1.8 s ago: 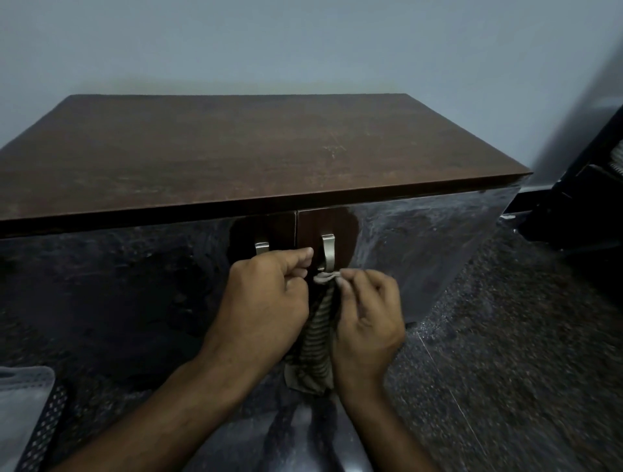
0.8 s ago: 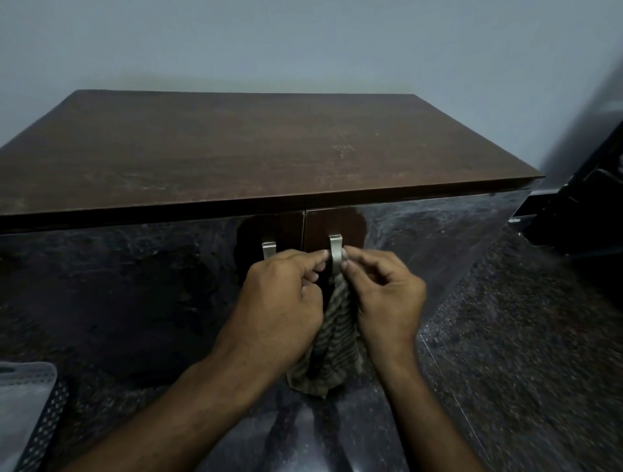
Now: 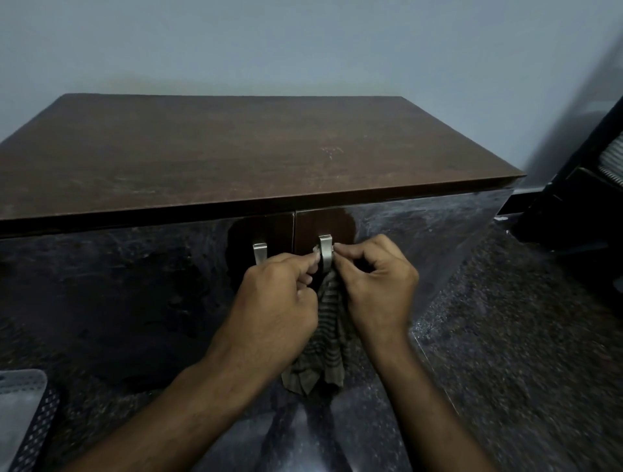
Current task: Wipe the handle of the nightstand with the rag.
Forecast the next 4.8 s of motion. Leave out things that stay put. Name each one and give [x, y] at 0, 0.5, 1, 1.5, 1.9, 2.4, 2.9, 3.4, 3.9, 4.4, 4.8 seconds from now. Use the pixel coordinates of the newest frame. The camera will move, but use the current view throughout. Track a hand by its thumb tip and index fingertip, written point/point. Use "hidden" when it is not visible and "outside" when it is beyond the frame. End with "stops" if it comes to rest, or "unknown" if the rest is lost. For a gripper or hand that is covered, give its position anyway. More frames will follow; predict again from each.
striped grey-beige rag: [325, 331] [327, 328] [316, 318] [303, 341] [320, 330] [328, 309] [314, 287] [323, 301] [324, 303] [307, 348] [312, 330]
left hand: [302, 279]/[321, 240] [299, 284]/[307, 236] [297, 287]/[303, 235] [292, 293]/[304, 246] [297, 296]/[310, 246] [300, 295]/[316, 242] [310, 292]/[324, 233] [309, 291]/[323, 236] [305, 287]/[321, 241] [308, 283]/[322, 236] [301, 284]/[318, 245]
right hand: [339, 253]/[337, 252] [354, 253]/[356, 238] [336, 243]/[335, 235] [316, 288]/[316, 286] [347, 267]/[351, 262] [357, 239]/[358, 234] [330, 234]/[329, 224] [346, 226]/[347, 216] [347, 230]/[347, 221] [325, 245]/[322, 232] [327, 259]/[326, 239]

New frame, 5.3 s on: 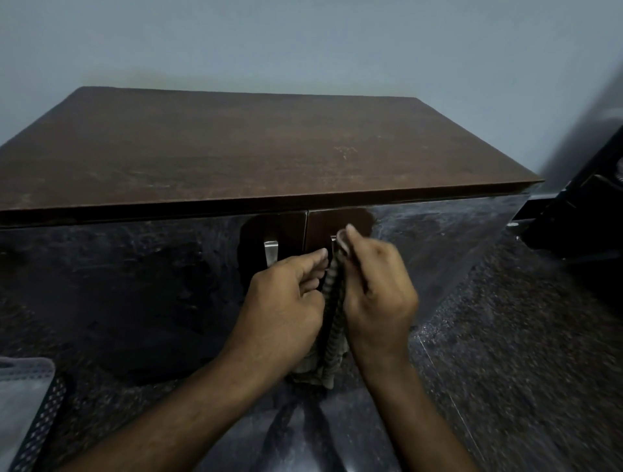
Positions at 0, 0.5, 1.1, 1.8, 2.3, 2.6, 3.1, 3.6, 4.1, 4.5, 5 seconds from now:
striped grey-beige rag: [331, 316] [320, 324] [313, 333] [297, 330] [306, 353] [323, 310] [316, 320] [329, 307] [324, 320] [323, 333] [319, 334]
left hand: [310, 288]/[326, 240] [302, 287]/[316, 250] [283, 284]/[304, 248] [271, 275]/[300, 254] [287, 282]/[314, 259] [293, 275]/[316, 240] [295, 277]/[315, 236] [310, 289]/[323, 240] [302, 286]/[319, 245] [307, 298]/[320, 257] [302, 299]/[314, 260]
right hand: [353, 253]/[354, 229] [341, 276]/[341, 256] [338, 292]/[337, 290] [318, 283]/[309, 271] [311, 278]/[308, 270] [350, 251]/[344, 244] [331, 246]/[344, 228] [350, 247]/[348, 235] [347, 264]/[346, 253] [335, 282]/[338, 278] [333, 282]/[336, 279]

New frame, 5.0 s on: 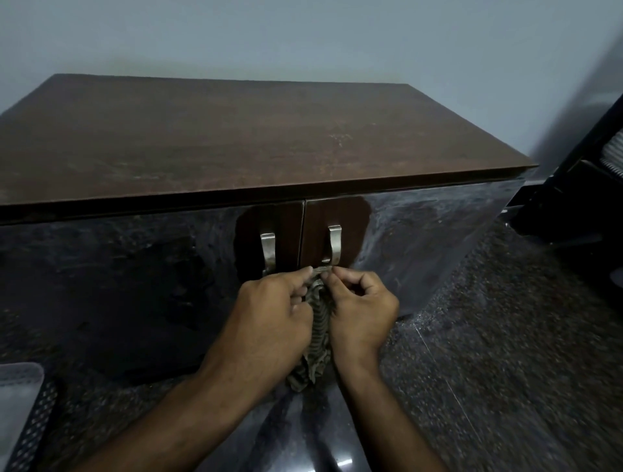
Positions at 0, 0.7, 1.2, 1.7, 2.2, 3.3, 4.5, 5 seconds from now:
striped grey-beige rag: [318, 326] [301, 353] [297, 353] [312, 300] [304, 300] [301, 277] [30, 374] outside
left hand: [300, 292]/[312, 251] [295, 295]/[312, 255] [288, 286]/[310, 253] [289, 280]/[299, 272] [285, 271]/[300, 281] [275, 268]/[283, 258] outside/[20, 364] outside
right hand: [330, 273]/[334, 271] [316, 278]/[317, 273] [308, 275]/[310, 273] [324, 239]/[333, 235] [335, 276]/[339, 268] [366, 278]/[324, 240] [44, 355]/[44, 320] outside

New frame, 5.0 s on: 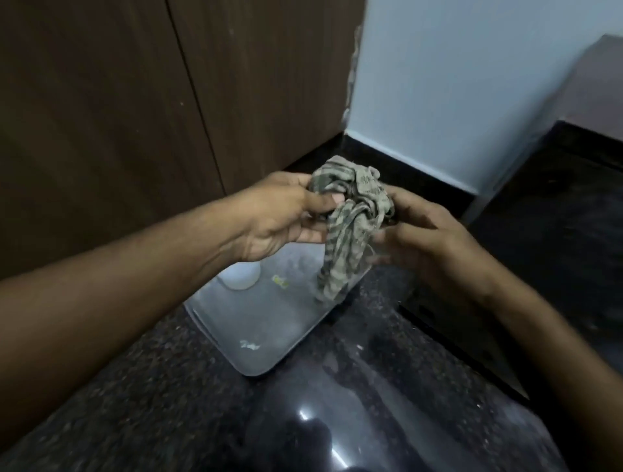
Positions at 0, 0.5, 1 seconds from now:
striped grey-beige rag: [349, 214] [310, 235] [304, 268]
left hand: [341, 207]/[347, 200] [296, 230]/[291, 204] [300, 260]/[297, 237]
right hand: [369, 240]/[356, 191] [309, 246]/[311, 222] [315, 270]/[307, 261]

